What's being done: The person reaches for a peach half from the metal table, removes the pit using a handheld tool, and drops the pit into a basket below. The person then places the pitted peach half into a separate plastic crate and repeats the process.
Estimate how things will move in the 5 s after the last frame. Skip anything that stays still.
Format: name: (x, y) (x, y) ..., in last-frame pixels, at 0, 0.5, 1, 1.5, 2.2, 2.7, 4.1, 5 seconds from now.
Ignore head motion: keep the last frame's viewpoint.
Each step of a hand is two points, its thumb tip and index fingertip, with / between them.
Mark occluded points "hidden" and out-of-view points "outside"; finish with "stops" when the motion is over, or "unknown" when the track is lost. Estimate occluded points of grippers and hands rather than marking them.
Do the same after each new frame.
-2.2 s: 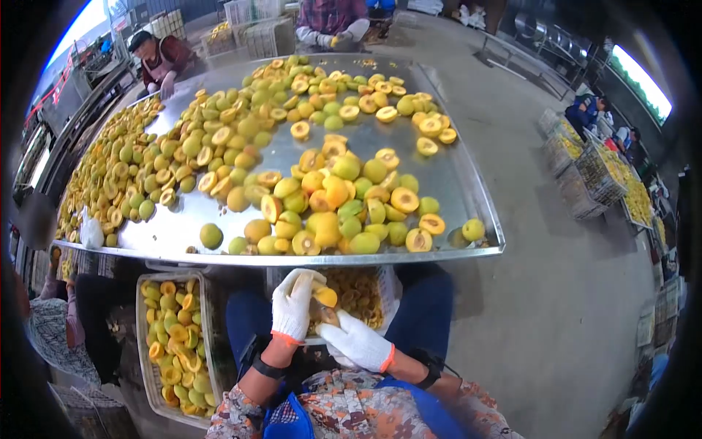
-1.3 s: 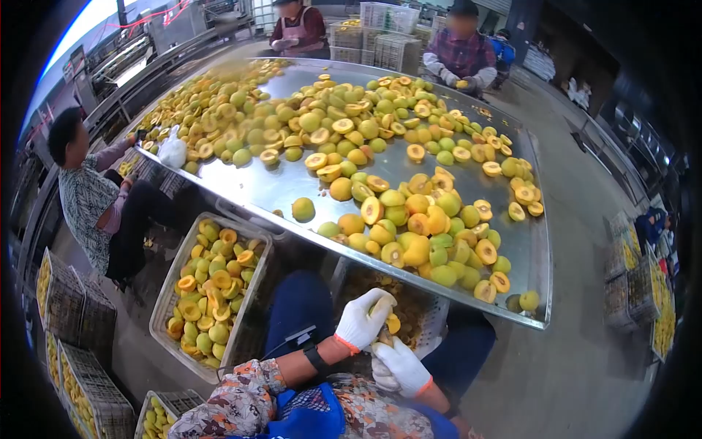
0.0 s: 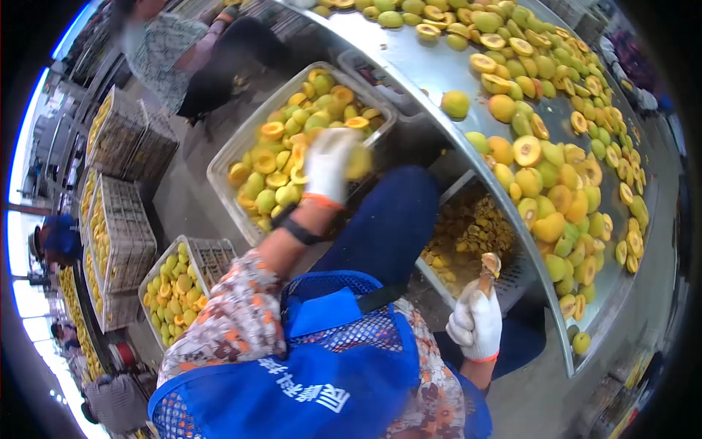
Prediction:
wooden-handled pitting tool: (487, 277) (478, 284) (487, 284) (507, 277) (499, 286) (500, 283) (488, 304) (497, 296)
yellow-green peach half: (455, 104) (455, 104) (498, 149) (506, 254) (506, 263) (503, 265) (503, 274) (505, 279)
left hand: (352, 148)/(353, 139) (429, 102)/(427, 80) (500, 127)/(514, 131) (519, 222)/(530, 240) (525, 243)/(524, 257) (528, 248)/(515, 262) (513, 273)/(515, 267) (518, 262)/(516, 270)
right hand: (476, 292)/(471, 294) (462, 296)/(464, 298) (472, 293)/(473, 291) (487, 285)/(507, 275) (479, 296)/(502, 283) (483, 295)/(502, 282) (475, 310)/(467, 305) (485, 307)/(480, 316)

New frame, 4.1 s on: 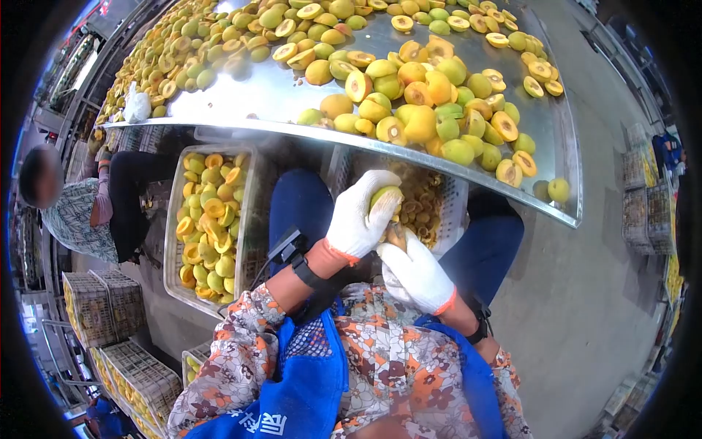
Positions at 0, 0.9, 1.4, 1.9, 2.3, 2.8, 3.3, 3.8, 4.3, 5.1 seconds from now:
wooden-handled pitting tool: (396, 234) (391, 222) (372, 219) (357, 219) (404, 224) (402, 223) (409, 224) (402, 191) (400, 206) (393, 217)
yellow-green peach half: (386, 200) (397, 202) (375, 197) (349, 189) hidden hidden hidden hidden hidden hidden
orange peach half: (336, 105) (336, 105) (336, 105) (336, 105) (336, 105) (343, 102) (329, 87) (383, 158) (391, 172) (400, 191)
left hand: (392, 192)/(395, 185) (391, 178)/(404, 186) (375, 183)/(393, 187) (316, 162)/(346, 163) (205, 204)/(198, 199) (341, 109)/(338, 94) (334, 93)/(328, 76) (361, 138)/(390, 130) (372, 159)/(389, 152) (383, 166)/(415, 175)
right hand: (384, 248)/(379, 249) (387, 240)/(389, 251) (371, 236)/(371, 247) (352, 242)/(353, 241) (395, 238)/(401, 241) (396, 239)/(401, 241) (400, 239)/(405, 239) (387, 209)/(403, 192) (388, 225)/(394, 210) (389, 236)/(388, 243)

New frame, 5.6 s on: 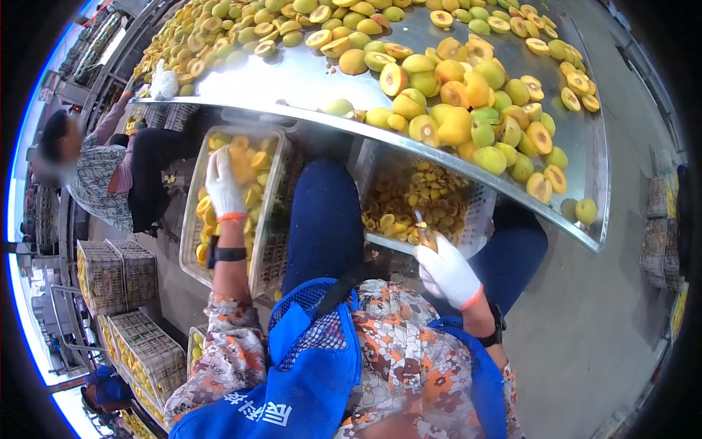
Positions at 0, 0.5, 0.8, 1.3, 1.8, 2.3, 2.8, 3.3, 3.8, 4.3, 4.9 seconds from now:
wooden-handled pitting tool: (424, 234) (421, 239) (424, 244) (427, 208) (421, 216) (438, 211) (423, 233) (405, 238) (351, 242) (429, 223) (439, 244)
green-skinned peach half: (340, 108) (341, 99) (341, 94) (393, 149) (410, 188) (426, 177) (427, 189) (417, 211) (334, 189) hidden hidden
left hand: (238, 156)/(233, 151) (353, 99)/(343, 90) (350, 107)/(345, 90) (371, 132)/(408, 127) (409, 173)/(424, 182) (423, 163)/(438, 169) (427, 183)/(431, 198) (412, 191)/(425, 212) (298, 168)/(338, 181) (226, 253)/(220, 250) (394, 84)/(401, 57)
right hand: (417, 248)/(420, 252) (410, 256)/(416, 258) (414, 260)/(421, 263) (412, 229)/(428, 210) (410, 231)/(427, 220) (421, 229)/(429, 214) (413, 246)/(411, 243) (408, 248)/(403, 258) (359, 262)/(358, 268) (421, 241)/(425, 242) (426, 257)/(429, 261)

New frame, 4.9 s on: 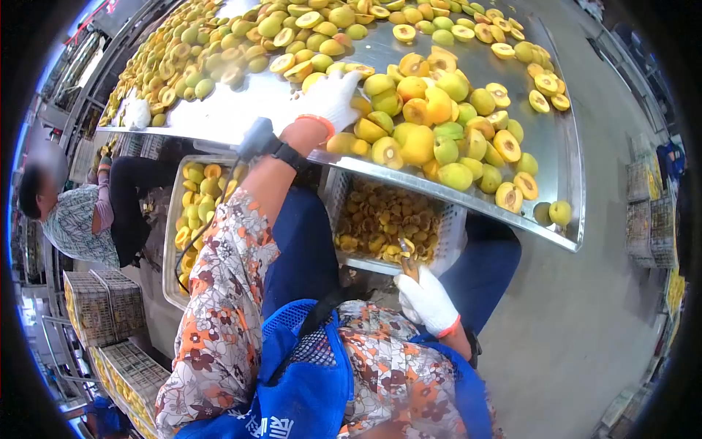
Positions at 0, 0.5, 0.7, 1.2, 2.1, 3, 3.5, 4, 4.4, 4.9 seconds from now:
wooden-handled pitting tool: (409, 264) (392, 238) (390, 236) (402, 246) (398, 254) (391, 264) (385, 256) (375, 258) (375, 240) (369, 239)
red-tinged peach half: (359, 104) (347, 172) (368, 197) (374, 209) (394, 219) (393, 233) (396, 227) (382, 236) (385, 213) (374, 208)
left hand: (355, 107)/(361, 79) (343, 163)/(347, 139) (357, 179)/(371, 164) (357, 187)/(376, 174) (383, 206)/(392, 196) (385, 219)/(398, 214) (391, 208)/(403, 205) (388, 216)/(404, 225) (362, 185)/(389, 188) (344, 176)/(372, 180)
right hand: (396, 278)/(401, 281) (374, 262)/(393, 236) (371, 260)/(390, 232) (379, 274)/(397, 245) (381, 274)/(392, 247) (382, 283)/(378, 285) (387, 264)/(384, 277) (381, 263)/(371, 281) (378, 259)/(375, 274) (369, 256)/(367, 269)

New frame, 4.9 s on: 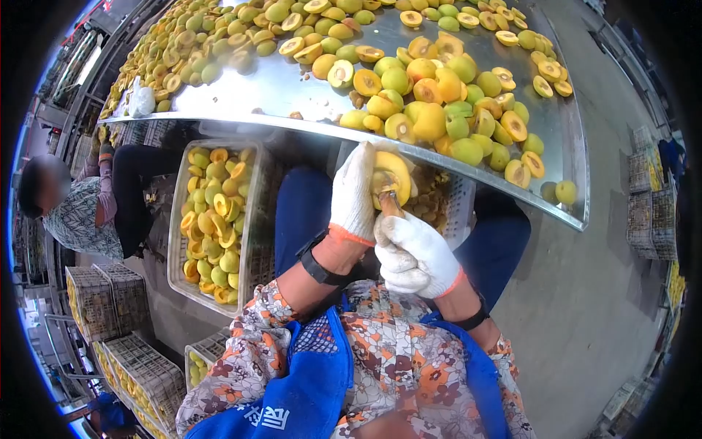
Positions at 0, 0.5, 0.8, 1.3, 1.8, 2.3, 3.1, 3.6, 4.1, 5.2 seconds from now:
wooden-handled pitting tool: (389, 204) (379, 209) (405, 202) (411, 219) (419, 223) (421, 222) (423, 228) (422, 234) (410, 234) (408, 232)
red-tinged peach half: (389, 179) (381, 182) (328, 177) hidden hidden hidden hidden hidden hidden hidden
golden peach half: (382, 106) (382, 106) (382, 106) (382, 106) (379, 98) (395, 176) (399, 193) (411, 204) (411, 205) (411, 197)
left hand: (361, 146)/(388, 151) (356, 148)/(389, 157) (303, 148)/(331, 154) (250, 154)/(241, 142) (386, 114)/(373, 85) (395, 205)/(392, 146) (409, 220)/(395, 164) (409, 226)/(407, 178) (401, 193)/(417, 181) (406, 191)/(413, 167)
right hand: (389, 222)/(388, 235) (382, 228)/(381, 243) (404, 223)/(403, 238) (405, 234)/(409, 241) (411, 239)/(417, 241) (409, 241)/(406, 237) (411, 251)/(413, 230) (407, 251)/(419, 231) (397, 251)/(404, 234) (398, 243)/(410, 222)

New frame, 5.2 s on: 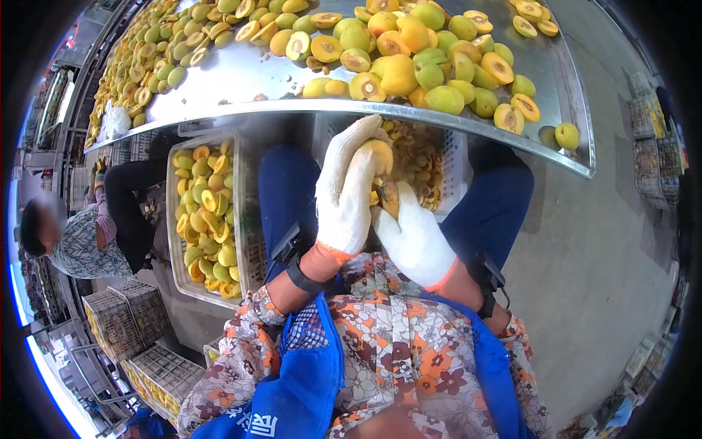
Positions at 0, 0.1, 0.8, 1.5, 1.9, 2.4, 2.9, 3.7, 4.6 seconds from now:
wooden-handled pitting tool: (388, 198) (391, 196) (393, 205) (368, 185) (391, 193) (395, 201) (378, 161) (372, 190) (379, 197)
golden peach half: (378, 158) (382, 155) (388, 172) (372, 161) hidden hidden hidden hidden hidden
yellow-orange peach half: (326, 48) (326, 48) (326, 48) (326, 48) (326, 48) (329, 47) (324, 109) (363, 160) (379, 166)
left hand: (368, 153)/(374, 125) (369, 148)/(379, 120) (382, 151)/(390, 150) (352, 134)/(383, 152) (203, 156)/(198, 154) (326, 54)/(324, 30) (319, 100)/(337, 83) (358, 116)/(378, 145) (372, 134)/(389, 161)
right hand: (378, 211)/(389, 186) (376, 212)/(385, 190) (381, 228)/(381, 231) (377, 205)/(372, 225) (386, 211)/(391, 220) (385, 216)/(393, 223) (367, 183)/(376, 164) (369, 214)/(382, 194) (371, 218)/(372, 228)

